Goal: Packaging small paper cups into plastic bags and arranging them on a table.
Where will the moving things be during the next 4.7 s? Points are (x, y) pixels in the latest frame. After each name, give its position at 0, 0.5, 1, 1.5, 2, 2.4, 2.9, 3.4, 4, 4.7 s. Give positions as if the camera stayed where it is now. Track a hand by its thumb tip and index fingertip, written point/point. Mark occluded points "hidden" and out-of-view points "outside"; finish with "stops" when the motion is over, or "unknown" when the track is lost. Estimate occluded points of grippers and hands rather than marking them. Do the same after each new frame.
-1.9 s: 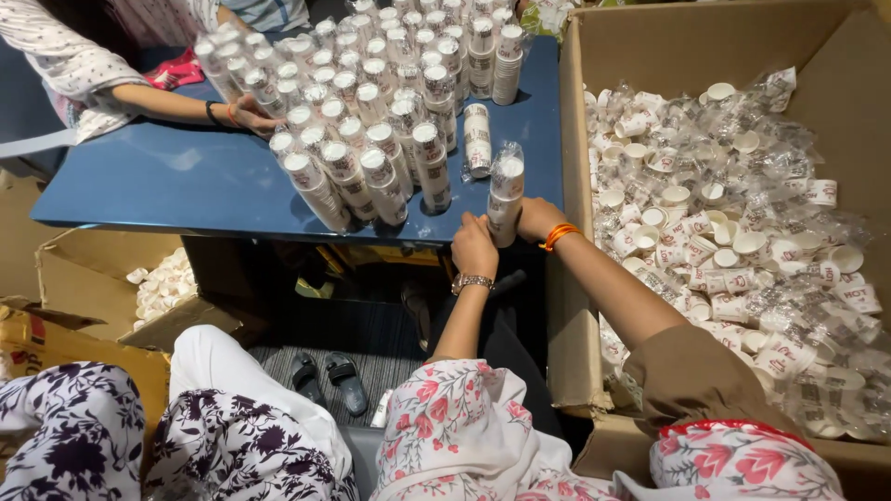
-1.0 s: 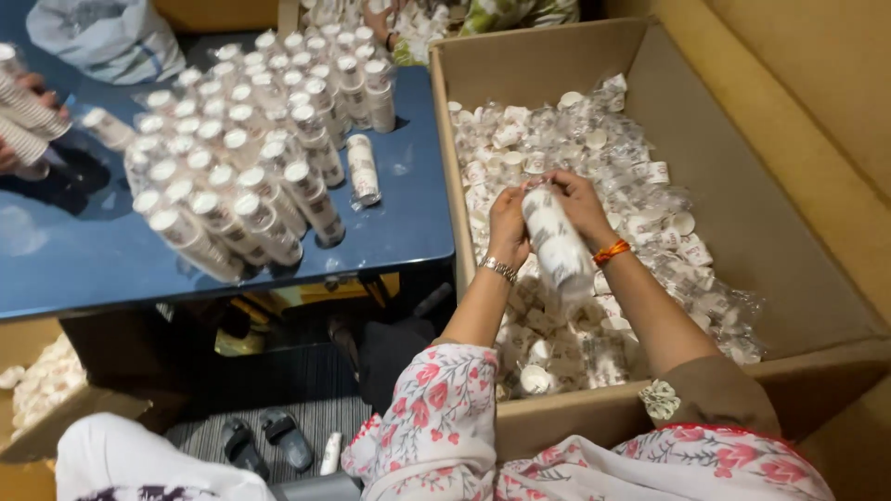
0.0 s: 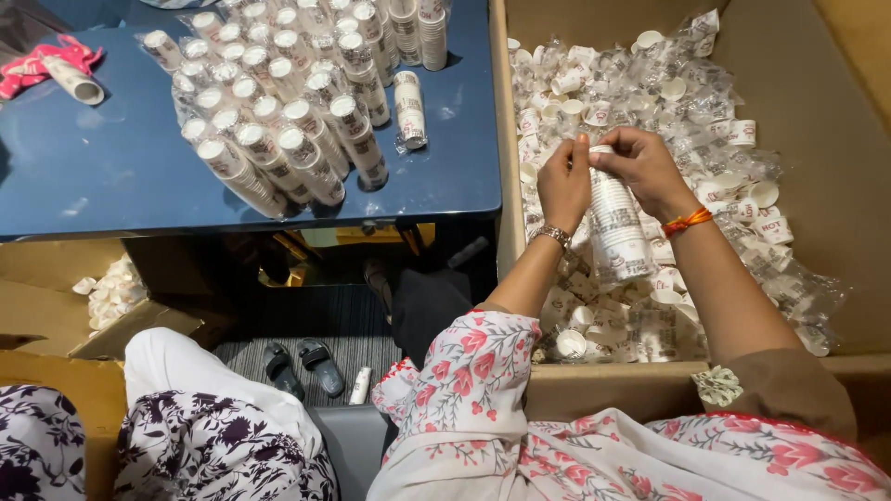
stack of paper cups in plastic sleeve: (615, 216) (633, 206) (364, 168) (365, 138) stops
left hand: (586, 139)/(584, 156) (597, 202)/(616, 157) (395, 184)/(363, 183) (457, 161)/(391, 132) (640, 195)/(638, 140) (617, 170)/(606, 126) (612, 186)/(616, 151) (614, 184)/(620, 151) (622, 184)/(621, 159) (675, 190)/(666, 132)
right hand: (593, 160)/(597, 152) (613, 136)/(604, 130) (598, 168)/(589, 167) (538, 282)/(531, 260) (598, 227)/(589, 211) (646, 173)/(644, 173) (558, 229)/(555, 218) (620, 283)/(614, 266) (570, 225)/(568, 211) (666, 134)/(665, 111)

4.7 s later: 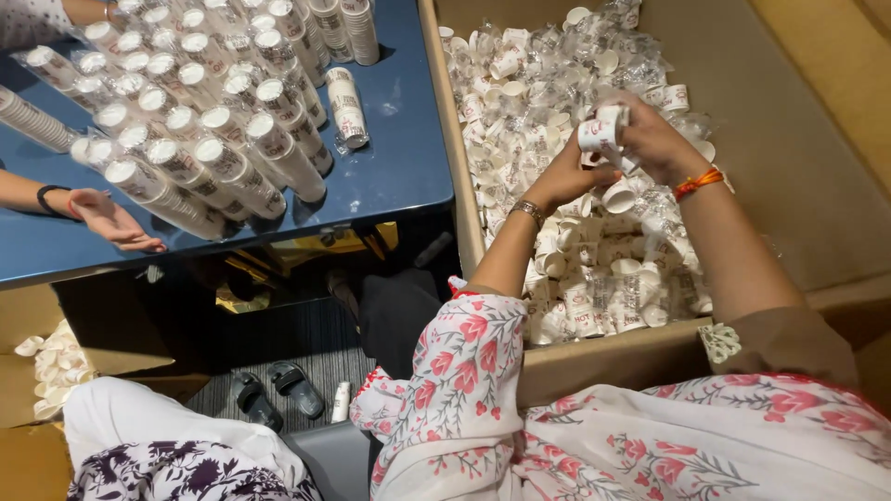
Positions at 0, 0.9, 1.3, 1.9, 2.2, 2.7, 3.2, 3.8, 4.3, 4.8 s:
unwrapped stack of nested paper cups: hidden (583, 157) (572, 146) (580, 139) (578, 158) (573, 143) (585, 162) hidden hidden (562, 153)
left hand: (619, 176)/(601, 121) (595, 183)/(585, 122) (595, 158)/(567, 117) (589, 163)/(567, 102) (588, 175)/(570, 110) (590, 151)/(564, 127) (607, 173)/(581, 106) (590, 170)/(581, 150) (594, 181)/(584, 169) (586, 156)/(551, 139)
right hand: (601, 124)/(597, 102) (583, 156)/(574, 137) (598, 100)/(593, 86) (585, 147)/(582, 110) (593, 170)/(570, 142) (599, 128)/(590, 122) (641, 69)/(603, 92) (519, 175)/(517, 189) (538, 178)/(539, 176) (577, 210)/(559, 203)

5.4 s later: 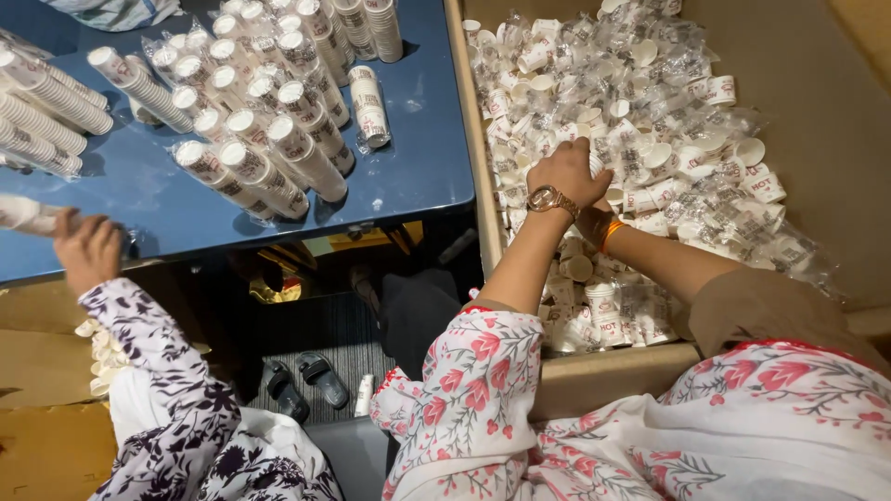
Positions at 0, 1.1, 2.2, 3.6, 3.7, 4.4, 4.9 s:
unwrapped stack of nested paper cups: (590, 159) (613, 139) (585, 136) (587, 143) (588, 143) (594, 140) (599, 138)
left hand: (610, 174)/(581, 151) (617, 165)/(604, 96) (597, 155)/(572, 115) (601, 159)/(573, 111) (601, 162)/(575, 112) (603, 162)/(580, 106) (607, 162)/(584, 105)
right hand: (552, 193)/(546, 181) (629, 142)/(620, 149) (559, 223)/(546, 210) (567, 186)/(561, 169) (593, 122)/(589, 114) (608, 113)/(598, 112) (558, 179)/(542, 174)

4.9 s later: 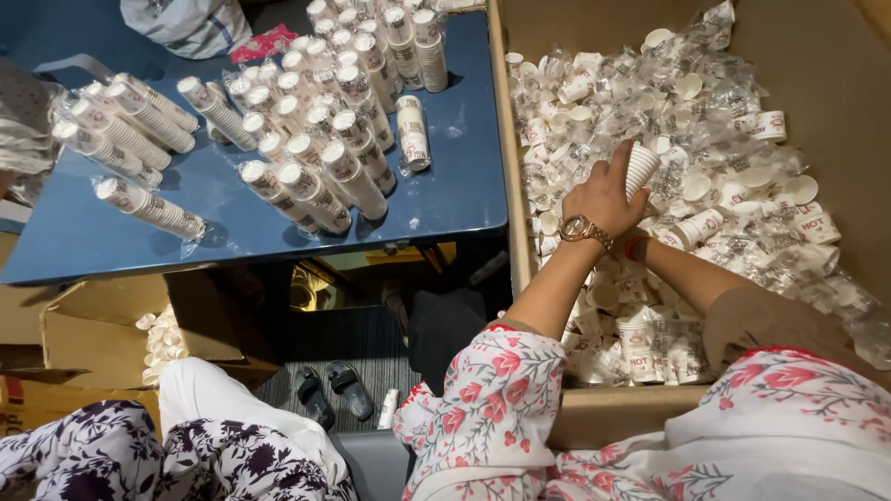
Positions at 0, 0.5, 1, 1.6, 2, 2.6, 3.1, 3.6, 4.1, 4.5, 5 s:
unwrapped stack of nested paper cups: (638, 170) (637, 168) (628, 166) (649, 180) (638, 172) (654, 169) (662, 168) (656, 148) (479, 155) (433, 176) (443, 168)
short stack of printed paper cups: hidden hidden (738, 182) (737, 214) (746, 169) (744, 150) hidden hidden hidden hidden hidden
few nested white paper cups: hidden hidden (698, 150) (691, 176) (724, 120) hidden hidden hidden hidden hidden hidden
left hand: (645, 194)/(624, 137) (647, 189)/(624, 134) (639, 187)/(614, 135) (645, 209)/(650, 144) (639, 194)/(633, 133) (652, 199)/(652, 132) (653, 206)/(655, 136) (668, 180)/(640, 114) (467, 189)/(463, 136) (455, 177)/(451, 162) (429, 201)/(451, 190)
right hand: (593, 207)/(577, 201) (593, 207)/(574, 207) (694, 161)/(688, 151) (682, 197)/(669, 189) (724, 124)/(706, 114) (750, 93)/(733, 104) (698, 104)/(674, 126) (675, 202)/(677, 197) (678, 223)/(669, 193) (670, 226)/(666, 217) (677, 211)/(673, 197)

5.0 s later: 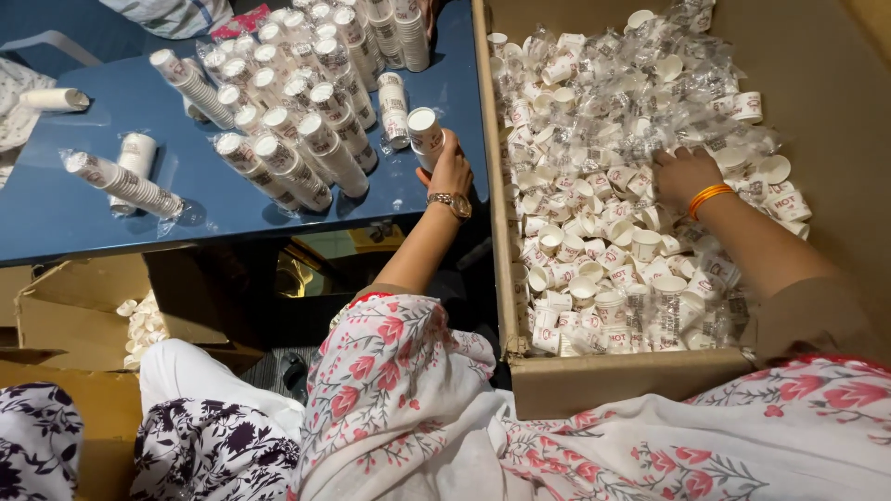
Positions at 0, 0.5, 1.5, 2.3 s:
small white paper cup: hidden hidden (402, 92) (524, 128)
left hand: (415, 177)/(438, 167) (444, 122)/(442, 95) (424, 86)/(367, 58) (546, 147)/(528, 100)
right hand: (662, 185)/(658, 171) (642, 150)/(630, 143) (630, 155)/(623, 152) (660, 127)/(647, 125)

